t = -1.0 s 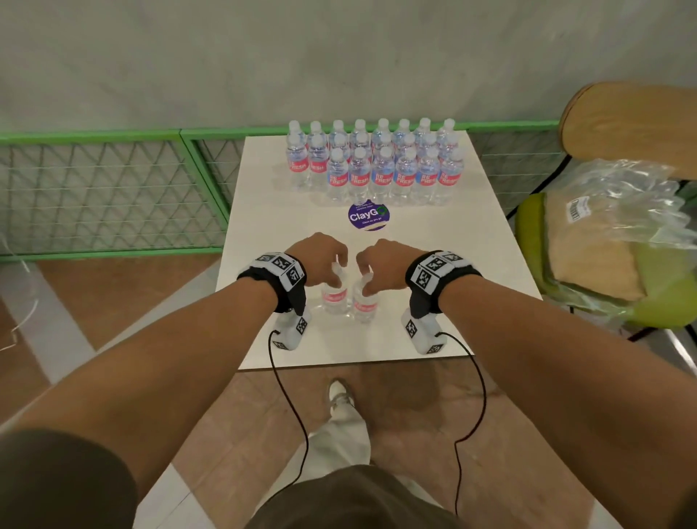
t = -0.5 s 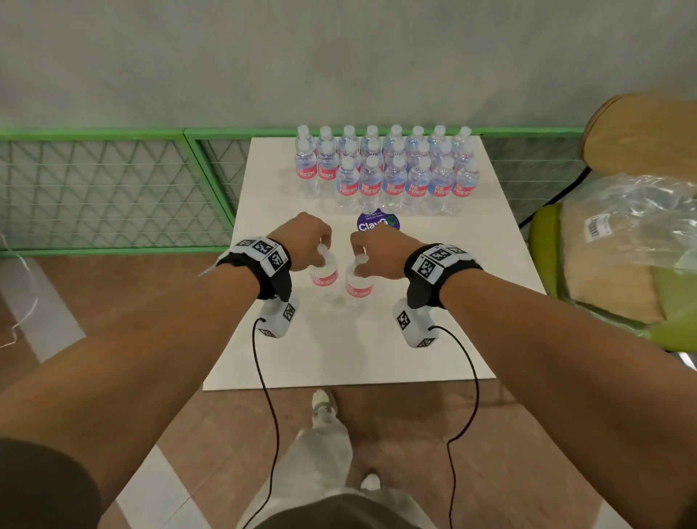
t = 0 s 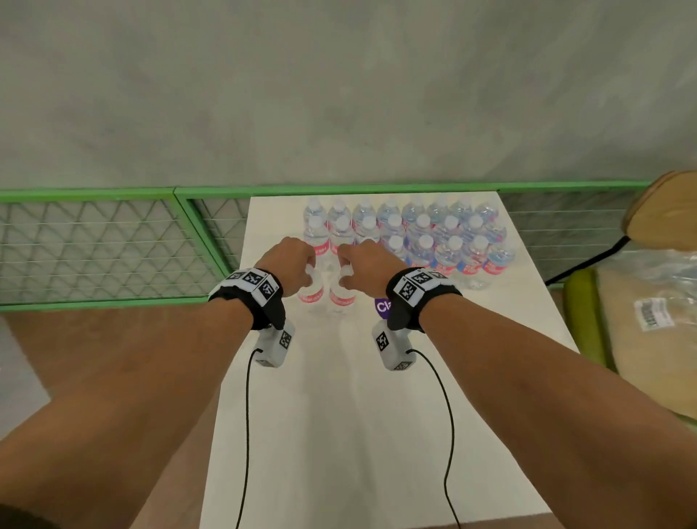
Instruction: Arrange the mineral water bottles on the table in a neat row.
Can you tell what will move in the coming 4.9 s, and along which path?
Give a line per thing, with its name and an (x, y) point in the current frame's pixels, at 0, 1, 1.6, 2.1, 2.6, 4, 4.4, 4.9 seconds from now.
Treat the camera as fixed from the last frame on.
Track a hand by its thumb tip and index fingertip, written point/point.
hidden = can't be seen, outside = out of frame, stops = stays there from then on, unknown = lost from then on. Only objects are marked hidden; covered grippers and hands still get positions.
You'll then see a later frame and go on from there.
small water bottle with pink label: (311, 288) (314, 267) (314, 266) (315, 264) stops
small water bottle with pink label: (342, 290) (338, 267) (339, 266) stops
left hand: (307, 279)/(308, 269) (316, 256)/(314, 238) (318, 253)/(310, 243) (318, 252)/(312, 242) (316, 253)/(311, 242) (305, 230)/(317, 233) (309, 227)/(317, 231) (291, 243)/(285, 249)
right hand: (342, 279)/(347, 267) (337, 247)/(338, 230) (339, 245)/(341, 236) (341, 244)/(341, 236) (340, 245)/(342, 236) (504, 215)/(474, 227) (502, 216)/(474, 228) (520, 268)/(527, 260)

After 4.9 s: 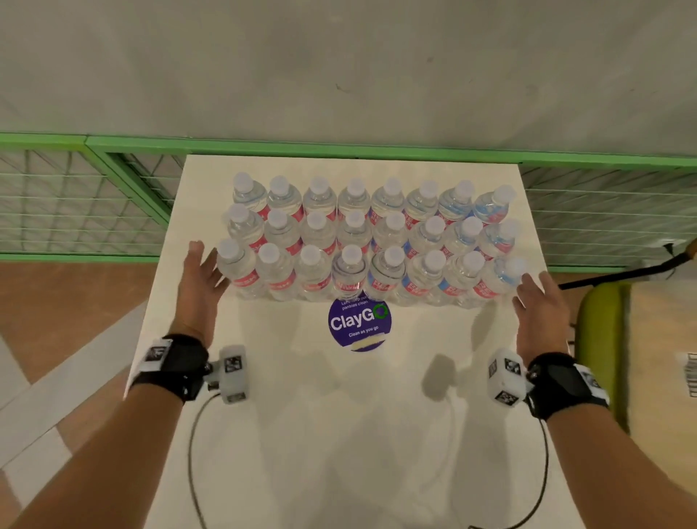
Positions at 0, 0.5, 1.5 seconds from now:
left hand: (200, 245)/(205, 243) (318, 287)/(226, 277) (348, 286)/(252, 286)
right hand: (526, 290)/(539, 276) (430, 288)/(511, 286) (400, 288)/(476, 296)

